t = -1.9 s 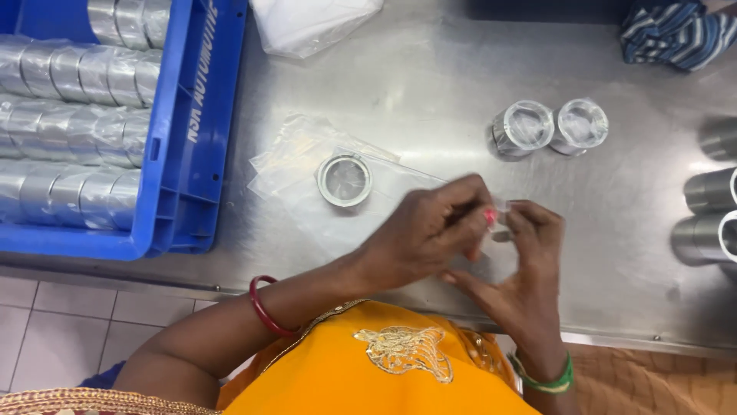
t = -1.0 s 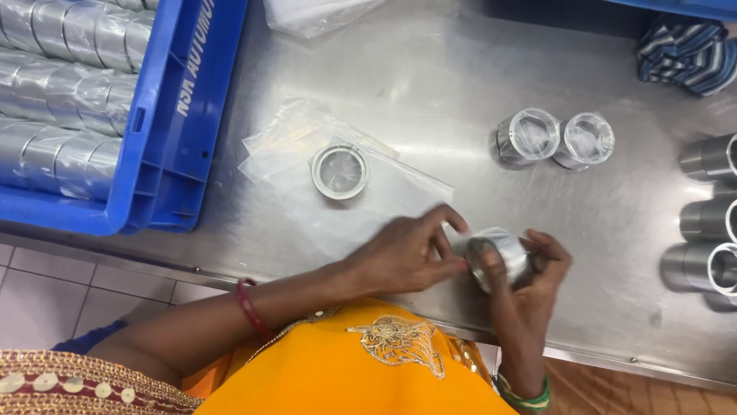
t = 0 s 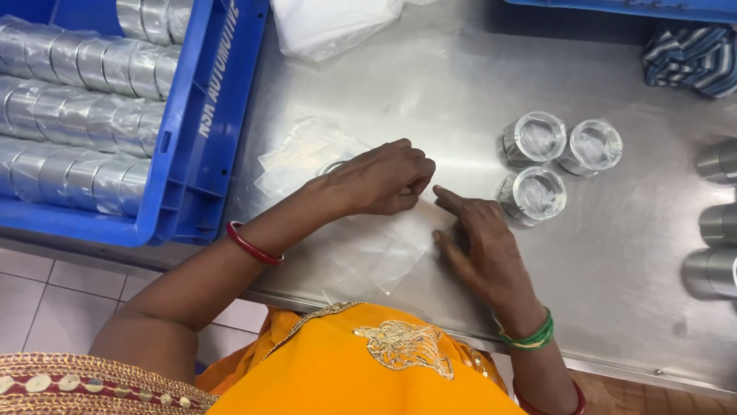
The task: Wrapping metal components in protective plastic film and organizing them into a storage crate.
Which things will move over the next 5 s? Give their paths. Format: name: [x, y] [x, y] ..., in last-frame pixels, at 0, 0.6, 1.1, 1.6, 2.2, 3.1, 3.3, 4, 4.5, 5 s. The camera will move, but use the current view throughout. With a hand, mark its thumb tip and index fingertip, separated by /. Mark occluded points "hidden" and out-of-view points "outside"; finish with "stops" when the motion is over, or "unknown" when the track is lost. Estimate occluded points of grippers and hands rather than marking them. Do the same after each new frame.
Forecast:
metal ring: [712, 274] [712, 274] [712, 274] [712, 274] [712, 274] [693, 246] [607, 245] [537, 257] [530, 267] [479, 255]
bunch of clear plastic bags: [415, 225] [440, 220] [479, 233] [446, 227] [450, 231] [439, 199] [439, 199] [444, 208] [447, 211] [447, 205]
left hand: [411, 197]/[412, 187] [374, 220]/[386, 164] [419, 226]/[439, 151] [413, 188]/[413, 186] [441, 231]/[449, 198] [487, 253]/[468, 249] [484, 240]/[467, 238] [463, 257]/[456, 248] [469, 265]/[452, 260] [464, 248]/[455, 246]
right hand: [438, 236]/[440, 188] [495, 235]/[495, 215] [535, 265]/[535, 250] [541, 259]/[508, 239] [475, 233]/[480, 234] [656, 252]/outside [569, 243]/[645, 238] [531, 272]/[563, 230] [534, 284]/[547, 242] [474, 253]/[496, 239]

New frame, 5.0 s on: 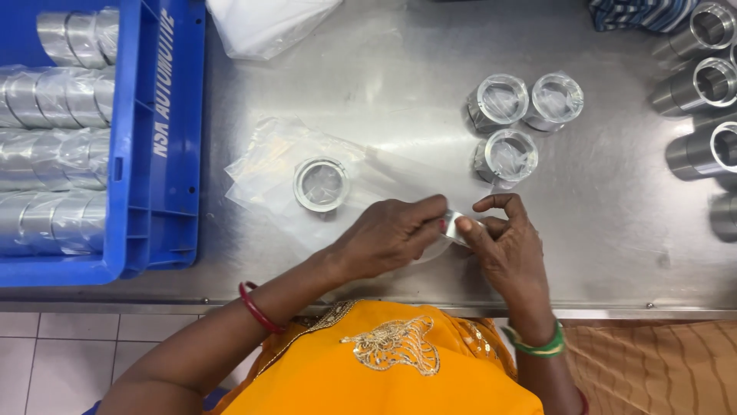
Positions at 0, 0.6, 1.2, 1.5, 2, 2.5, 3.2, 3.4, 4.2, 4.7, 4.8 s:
metal ring: [458, 228] [479, 254] [462, 237] [455, 229] [443, 217] [533, 242] [564, 153] stops
metal ring: [714, 148] [714, 148] [714, 148] [714, 148] [714, 148] [714, 148] [714, 148] [720, 137] [554, 234] [518, 229] [522, 229]
left hand: [442, 224]/[434, 223] [460, 234]/[452, 233] [484, 276]/[482, 266] [461, 269]/[464, 236] [446, 236]/[433, 207] [442, 245]/[447, 219] [484, 242]/[487, 223] [469, 233]/[467, 230] [478, 230]/[470, 232] [471, 220]/[462, 223] [465, 217]/[457, 223]
right hand: [454, 226]/[475, 209] [519, 252]/[465, 221] [451, 254]/[450, 218] [434, 276]/[443, 219] [450, 251]/[447, 235] [538, 219]/[554, 206] [618, 120]/[654, 108] [654, 134]/outside [558, 258]/[548, 216] [481, 224]/[493, 225] [497, 240]/[487, 227]

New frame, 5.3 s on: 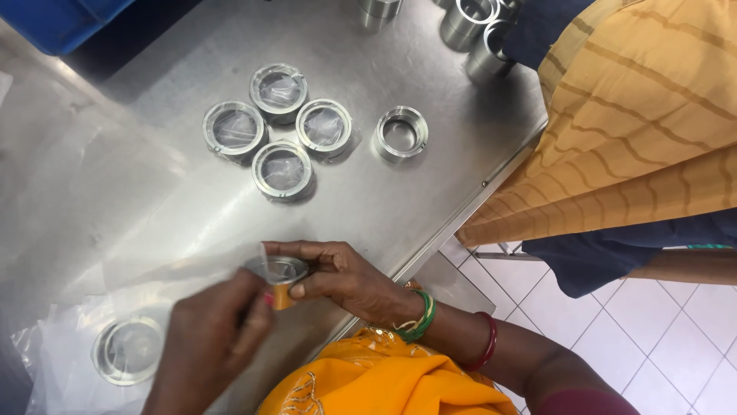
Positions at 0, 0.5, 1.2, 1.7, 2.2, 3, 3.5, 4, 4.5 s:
metal ring: [278, 280] [226, 291] [252, 265] [266, 251] [347, 210] [308, 190] stops
metal ring: [401, 134] [401, 134] [401, 134] [401, 134] [401, 134] [370, 205] [321, 268] [315, 258] [253, 286]
left hand: [267, 295]/[261, 299] [310, 322]/[306, 323] [269, 289]/[260, 264] [278, 263]/[262, 238] [295, 277]/[275, 251] [286, 284]/[286, 283] [271, 284]/[271, 281] [256, 306]/[257, 297] [318, 327]/[307, 317]
right hand: [296, 290]/[265, 245] [263, 295]/[252, 257] [273, 283]/[261, 249] [317, 273]/[296, 255] [343, 176]/[355, 156] [346, 246]/[350, 179] [300, 293]/[312, 242] [301, 264]/[288, 239] [272, 318]/[257, 245]

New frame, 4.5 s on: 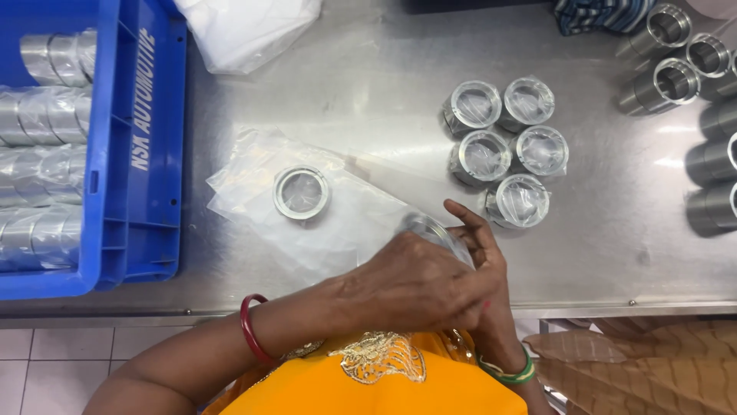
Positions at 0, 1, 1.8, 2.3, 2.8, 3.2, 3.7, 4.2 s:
metal ring: [428, 234] [440, 234] [556, 260] [585, 134] stops
metal ring: [714, 206] [714, 206] [714, 206] [714, 206] [715, 192] [693, 201] [495, 273] [426, 224]
bunch of clear plastic bags: [403, 190] [403, 190] [403, 190] [403, 190] [403, 190] [428, 185] [422, 193] hidden
left hand: [473, 302]/[470, 288] [437, 251]/[437, 225] [455, 274]/[460, 227] [437, 258]/[435, 217] [439, 249]/[439, 223] [410, 251]/[414, 234] [429, 256]/[420, 249] [406, 240]/[407, 228]
right hand: [433, 267]/[449, 207] [455, 264]/[460, 257] [567, 232]/[581, 223] [617, 148]/[646, 133] [658, 196]/outside [648, 191]/outside [507, 274]/[511, 230] [433, 219]/[455, 218]

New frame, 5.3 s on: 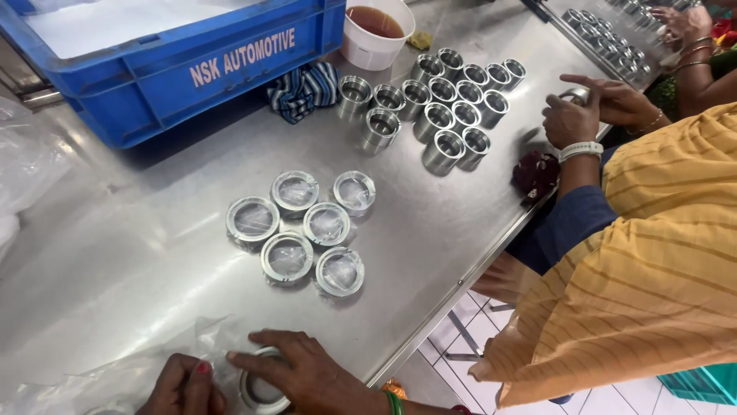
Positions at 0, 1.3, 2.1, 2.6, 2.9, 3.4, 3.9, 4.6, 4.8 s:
metal ring: [287, 258] [287, 258] [287, 258] [287, 258] [287, 258] [287, 258] [287, 258] [259, 262] [256, 305]
metal ring: [340, 272] [340, 272] [340, 272] [340, 272] [340, 272] [340, 272] [340, 272] [311, 275] [331, 301]
metal ring: [265, 380] [249, 356] [256, 387] [256, 350] [229, 375] [238, 356] [262, 389] [259, 338] [284, 362]
left hand: [198, 365]/[203, 377] [215, 379]/[213, 389] unknown
right hand: [256, 411]/[234, 353] [257, 361]/[250, 316] [253, 374]/[238, 341] [291, 369]/[276, 344] [299, 376]/[281, 340] [309, 360]/[278, 355] [285, 345]/[303, 301] [277, 332]/[282, 279] [306, 351]/[298, 298]

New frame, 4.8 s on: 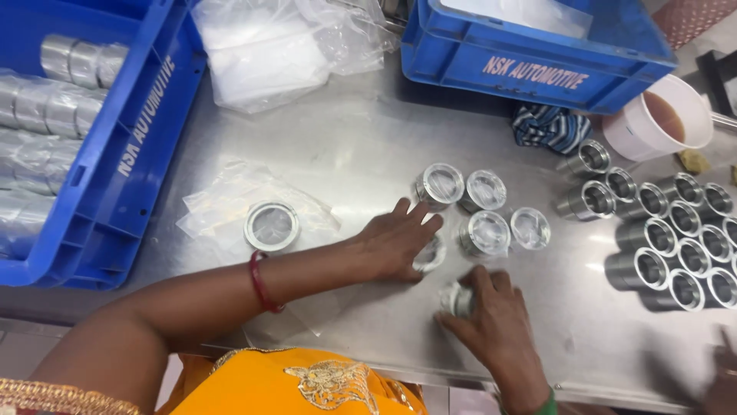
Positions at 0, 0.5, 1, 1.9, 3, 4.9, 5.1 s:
metal ring: [440, 187] [452, 188] [429, 220] [421, 220] hidden hidden hidden
metal ring: [424, 250] [436, 214] [415, 240] [402, 216] hidden hidden hidden
metal ring: [470, 300] [455, 277] [480, 268] [445, 226] hidden hidden hidden
metal ring: [454, 299] [438, 280] [458, 263] [433, 224] hidden hidden hidden
left hand: [415, 281]/[435, 222] [454, 218]/[475, 160] [432, 250]/[440, 213] [423, 262]/[437, 207] [337, 191]/[344, 130] unknown
right hand: [440, 312]/[465, 272] [425, 296]/[436, 266] [441, 282]/[455, 254] [456, 235]/[464, 206] unknown

